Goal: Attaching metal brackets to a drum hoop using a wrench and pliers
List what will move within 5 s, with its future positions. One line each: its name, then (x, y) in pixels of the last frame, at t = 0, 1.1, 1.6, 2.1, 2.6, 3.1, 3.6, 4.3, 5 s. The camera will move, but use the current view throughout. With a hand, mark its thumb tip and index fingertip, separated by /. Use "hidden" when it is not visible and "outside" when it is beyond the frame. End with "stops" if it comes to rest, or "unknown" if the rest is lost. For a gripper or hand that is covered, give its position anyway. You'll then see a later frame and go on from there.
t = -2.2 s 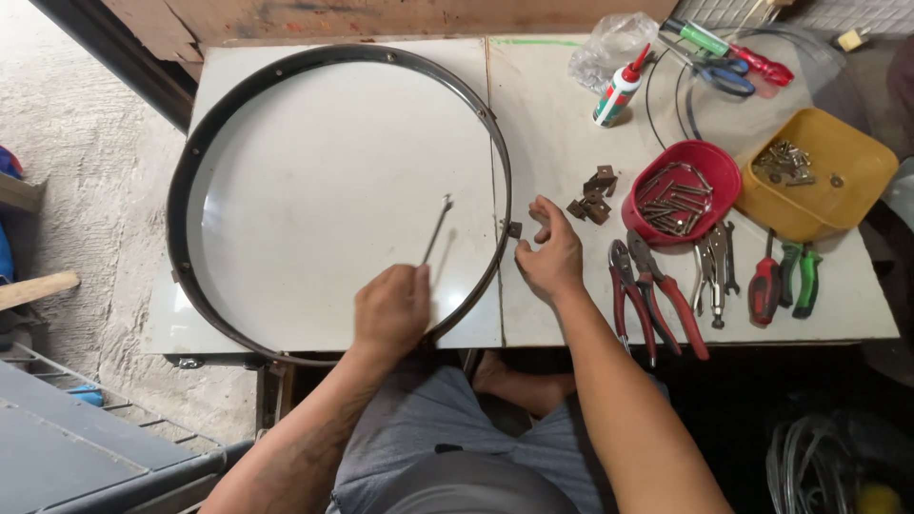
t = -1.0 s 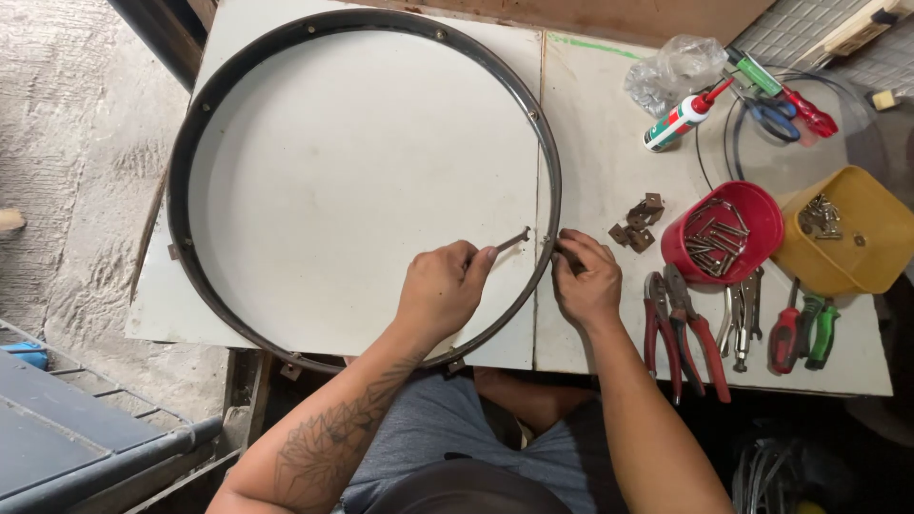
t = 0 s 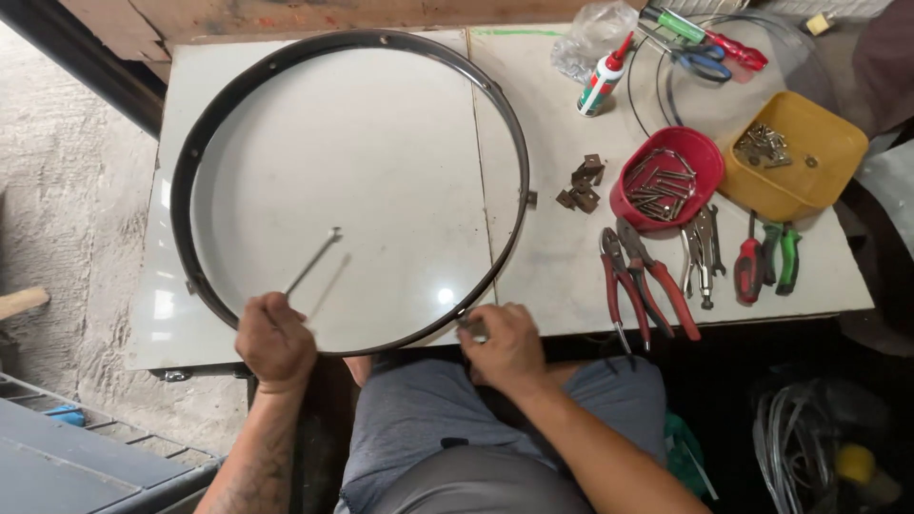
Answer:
small silver wrench: (311, 266) (504, 203) (499, 217) (495, 231) (490, 243) (498, 244) stops
left hand: (276, 290)/(290, 317) (514, 192)/(489, 204) (535, 153)/(514, 169) (522, 212)/(500, 224) (484, 259)/(465, 266) (511, 198)/(499, 201) (502, 265)/(486, 267) (512, 213)/(495, 217) (489, 282)/(479, 283)
right hand: (461, 333)/(471, 322) (520, 240)/(520, 222) (527, 241)/(523, 227) (521, 238)/(518, 226) stops

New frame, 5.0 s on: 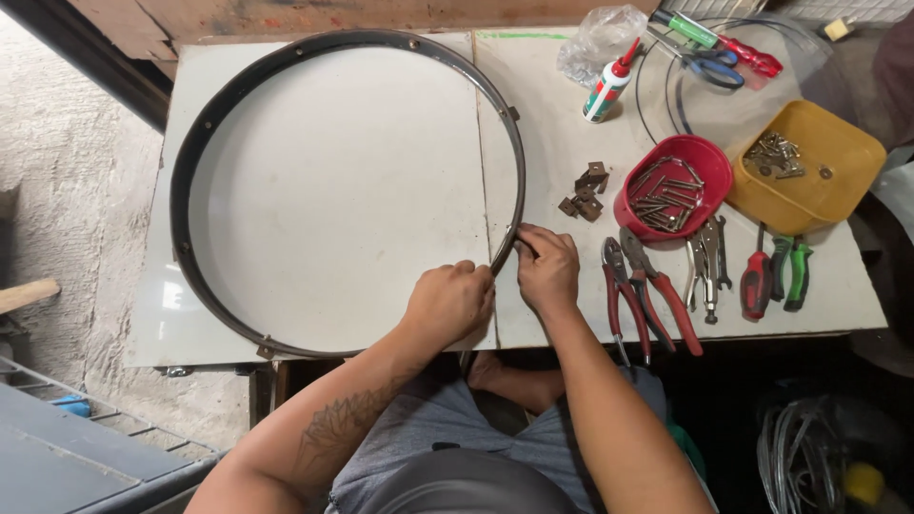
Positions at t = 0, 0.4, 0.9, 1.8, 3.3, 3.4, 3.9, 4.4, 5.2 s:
left hand: (486, 290)/(476, 290) (490, 252)/(471, 265) (513, 207)/(497, 213) (493, 254)/(473, 268) (510, 231)/(484, 241) (516, 215)/(494, 228) (500, 281)/(481, 281) (492, 264)/(469, 276) (495, 271)/(482, 274)

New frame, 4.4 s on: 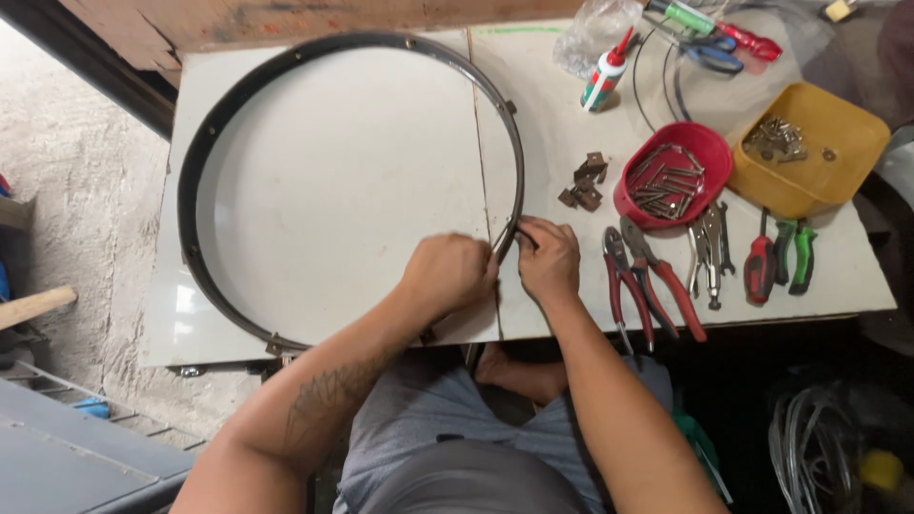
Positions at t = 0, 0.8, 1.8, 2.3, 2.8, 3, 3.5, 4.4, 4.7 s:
left hand: (493, 254)/(472, 267) (496, 260)/(484, 264) (510, 225)/(487, 239) (525, 200)/(505, 214) (479, 291)/(470, 286) (482, 285)/(468, 288) (522, 188)/(502, 206) (476, 290)/(470, 289) (470, 297)/(466, 289)

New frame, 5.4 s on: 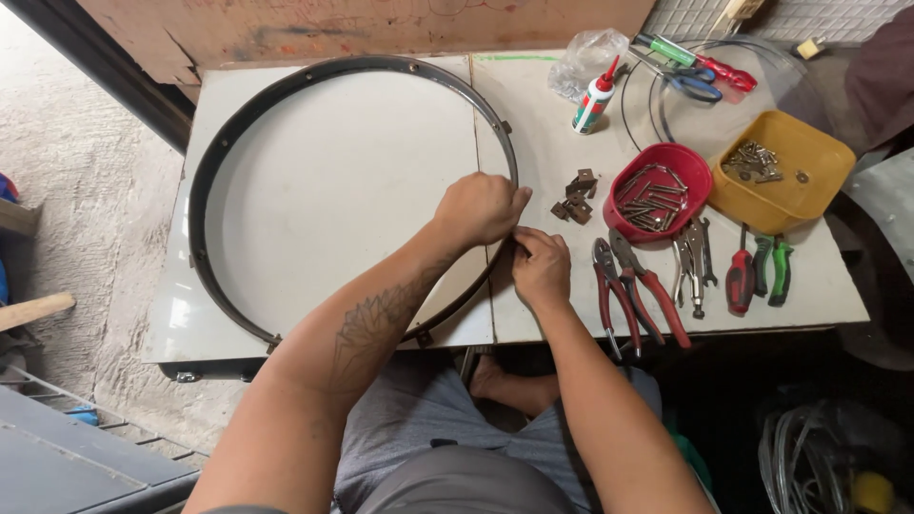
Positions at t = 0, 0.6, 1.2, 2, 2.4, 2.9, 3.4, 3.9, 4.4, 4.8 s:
small silver wrench: hidden hidden (490, 257) hidden hidden (490, 255) (477, 280) (412, 242) (401, 240) (466, 231)
left hand: (525, 192)/(503, 209) (501, 235)/(486, 242) (480, 287)/(461, 288) (521, 202)/(502, 222) (499, 230)/(481, 244) (477, 286)/(459, 290) (497, 238)/(476, 251) (426, 274)/(407, 270) (389, 264)/(380, 260) (453, 244)/(444, 245)
right hand: (518, 247)/(513, 237) (515, 243)/(508, 235) (513, 244)/(510, 239) (518, 249)/(509, 240) (510, 248)/(526, 218) (507, 248)/(514, 235) stops

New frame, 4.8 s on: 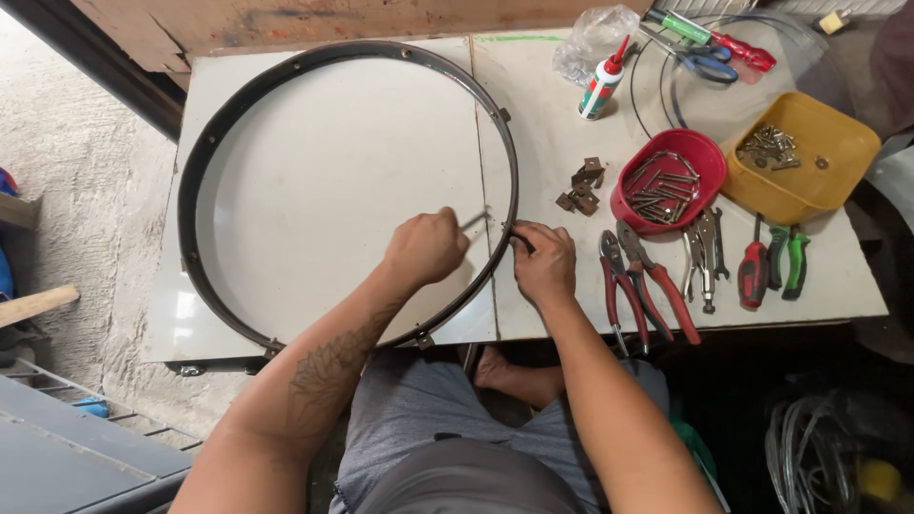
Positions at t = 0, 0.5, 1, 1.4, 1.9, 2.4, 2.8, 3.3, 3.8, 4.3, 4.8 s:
small silver wrench: (468, 224) hidden hidden hidden hidden hidden (481, 284) (392, 280) (309, 257) (361, 242) (485, 234)
left hand: (455, 238)/(446, 239) (496, 206)/(491, 211) (512, 222)/(510, 233) (507, 236)/(501, 237) (500, 301)/(484, 243) (488, 275)/(475, 276) (465, 310)/(462, 305) (390, 309)/(393, 311) (306, 280)/(300, 295) (356, 272)/(346, 282) (470, 239)/(458, 245)
right hand: (516, 238)/(513, 232) (518, 239)/(514, 232) (527, 247)/(521, 251) (521, 247)/(516, 240) (514, 239)/(511, 234) (514, 239)/(512, 229) (514, 240)/(514, 227) (487, 299)/(490, 277) (419, 372)/(419, 344) (514, 257)/(518, 241) (515, 250)/(512, 242)

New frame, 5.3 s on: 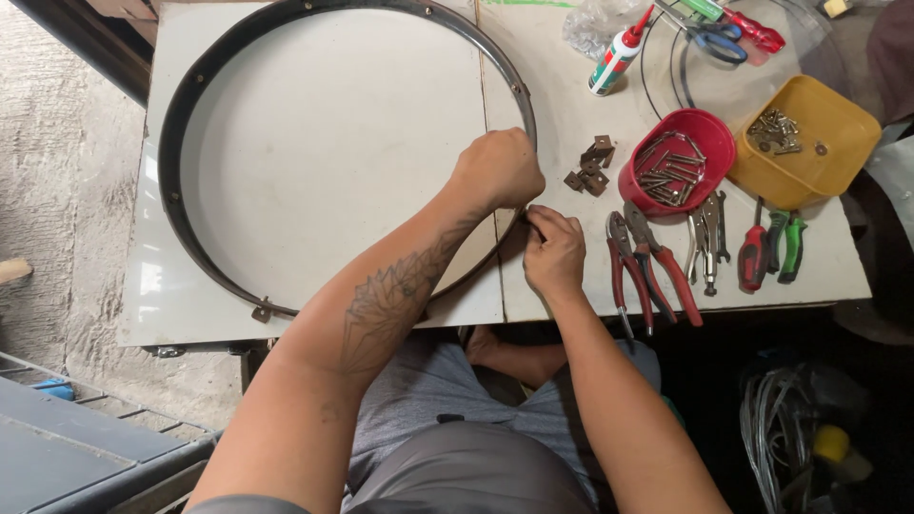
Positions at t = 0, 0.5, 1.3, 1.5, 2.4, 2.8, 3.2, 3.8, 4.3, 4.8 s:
small silver wrench: hidden hidden (502, 213) hidden hidden hidden (525, 179) (511, 211) (500, 235) (500, 233)
left hand: (521, 174)/(512, 179) (525, 199)/(513, 200) (498, 221)/(480, 225) (510, 207)/(493, 212) (497, 198)/(484, 203) (529, 163)/(515, 170) (532, 130)/(519, 133) (500, 207)/(490, 208) (485, 256)/(474, 260) (486, 257)/(475, 259)
right hand: (533, 228)/(526, 217) (532, 229)/(545, 202) (532, 223)/(524, 217) (533, 226)/(523, 216) (534, 226)/(524, 218) (532, 228)/(525, 219) (532, 226)/(524, 218) (530, 229)/(520, 217) (527, 225)/(525, 212) (595, 264)/(612, 254)

